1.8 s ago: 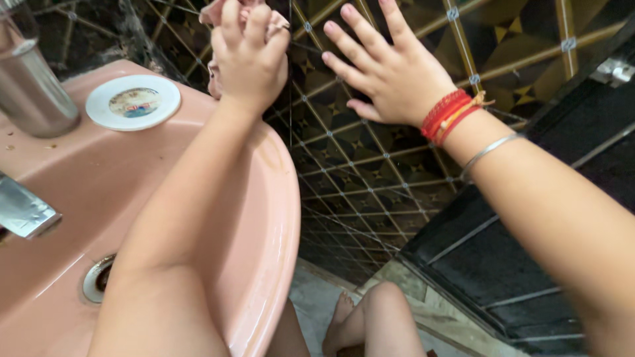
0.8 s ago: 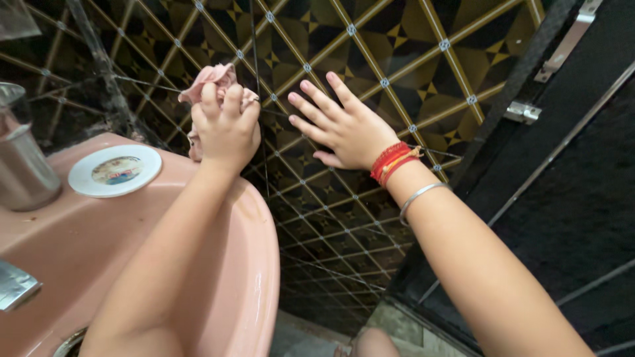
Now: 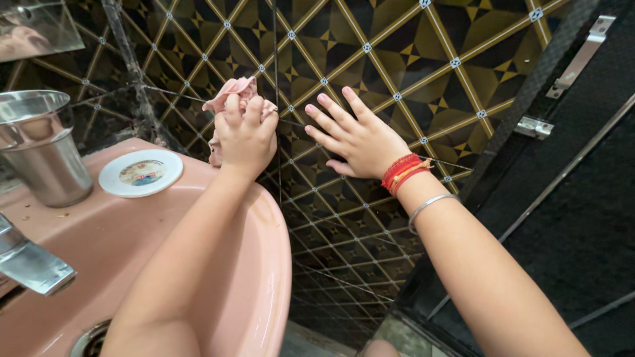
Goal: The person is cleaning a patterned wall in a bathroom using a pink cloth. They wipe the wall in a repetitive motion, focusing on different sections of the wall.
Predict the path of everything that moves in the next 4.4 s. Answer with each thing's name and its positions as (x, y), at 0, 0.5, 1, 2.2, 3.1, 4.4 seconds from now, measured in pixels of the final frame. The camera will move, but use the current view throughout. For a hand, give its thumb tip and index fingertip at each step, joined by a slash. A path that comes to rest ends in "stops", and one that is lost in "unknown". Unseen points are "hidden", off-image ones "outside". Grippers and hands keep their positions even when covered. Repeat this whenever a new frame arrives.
pink cloth: (238, 101) (239, 103) (239, 102) (154, 112) (273, 151) (263, 120)
left hand: (271, 119)/(272, 112) (271, 119)/(273, 111) (272, 122)/(273, 113) (181, 115)/(153, 108) (281, 124)/(253, 102) (276, 138)/(268, 128)

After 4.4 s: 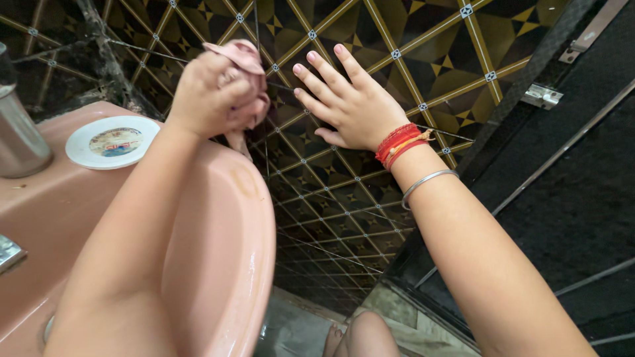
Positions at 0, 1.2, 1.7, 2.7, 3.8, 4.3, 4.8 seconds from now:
pink cloth: (241, 79) (210, 69) (334, 183) (305, 151) (224, 93) (219, 95) (227, 96)
left hand: (258, 101)/(246, 88) (227, 84)/(211, 67) (324, 200)/(334, 194) (310, 127)/(307, 121) (207, 60)/(175, 35) (203, 73)/(158, 41) (224, 82)/(216, 59)
right hand: (317, 132)/(297, 86) (319, 131)/(298, 84) (316, 129)/(297, 86) (318, 103)/(309, 79) (319, 106)/(318, 70) stops

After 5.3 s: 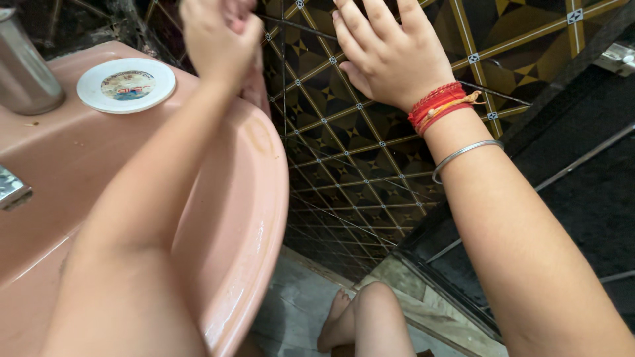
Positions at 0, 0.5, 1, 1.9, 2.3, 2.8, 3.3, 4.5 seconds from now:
pink cloth: (246, 40) (300, 93) (328, 103) (280, 71) (318, 94) (317, 79) (319, 84) (314, 112)
left hand: (248, 17)/(229, 0) (340, 108)/(345, 96) (351, 98)/(351, 96) (275, 35)/(256, 11) (337, 106)/(342, 99) (327, 81)/(329, 52) (334, 85)/(328, 57) (320, 108)/(321, 65)
right hand: (350, 61)/(353, 16) (361, 55)/(355, 19) (363, 51)/(353, 26) (363, 50)/(350, 21) (348, 49)/(347, 15) (349, 50)/(345, 19) (346, 54)/(346, 22) (470, 52)/(514, 4)

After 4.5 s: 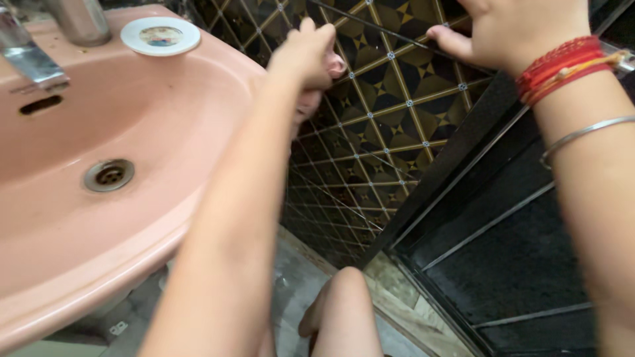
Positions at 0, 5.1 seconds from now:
pink cloth: (317, 84) (324, 160)
left hand: (323, 81)/(328, 45) (333, 155)/(312, 135)

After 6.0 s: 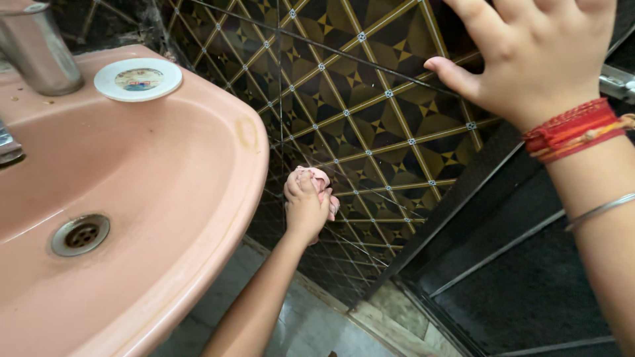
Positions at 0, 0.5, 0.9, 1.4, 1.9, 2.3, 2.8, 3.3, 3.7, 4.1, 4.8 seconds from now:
pink cloth: (317, 190) (317, 190) (315, 202) (397, 45) (362, 138) (337, 165) (364, 96) (374, 93) (360, 122) (300, 214) (354, 142)
left hand: (329, 191)/(307, 172) (327, 193)/(306, 173) (320, 189)/(307, 171) (416, 53)/(402, 17) (370, 147)/(373, 125) (341, 175)/(343, 154) (377, 112)/(357, 82) (380, 99)/(372, 72) (374, 140)/(358, 109) (310, 215)/(297, 199) (366, 148)/(354, 131)
right hand: (457, 75)/(478, 25) (466, 75)/(484, 19) (464, 75)/(480, 16) (455, 69)/(473, 15) (460, 71)/(481, 13) (462, 74)/(479, 16) (452, 71)/(475, 8) (452, 73)/(469, 11) (451, 74)/(472, 11) (442, 74)/(469, 10) (450, 77)/(472, 13)

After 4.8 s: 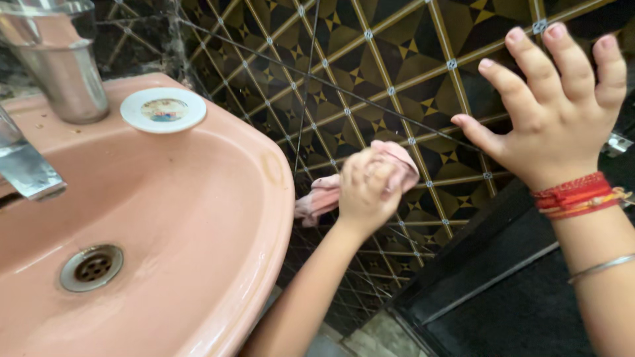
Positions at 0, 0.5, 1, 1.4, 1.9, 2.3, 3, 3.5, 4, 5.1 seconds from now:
pink cloth: (385, 174) (373, 164) (368, 166) (367, 163) (370, 169) (383, 187) (388, 203) (395, 210) (351, 169) (352, 175)
left hand: (395, 179)/(387, 165) (388, 176)/(369, 156) (383, 176)/(367, 157) (384, 174)/(367, 154) (385, 178)/(369, 160) (383, 159)/(362, 144) (394, 167)/(397, 149) (399, 183)/(389, 139) (329, 156)/(315, 149) (362, 163)/(318, 143)
right hand: (480, 124)/(502, 75) (439, 128)/(493, 60) (402, 176)/(389, 120) (408, 194)/(380, 141) (409, 193)/(382, 141) (407, 192)/(380, 140) (407, 157)/(390, 118) (410, 161)/(389, 134) (401, 173)/(377, 140) (400, 180)/(392, 134)

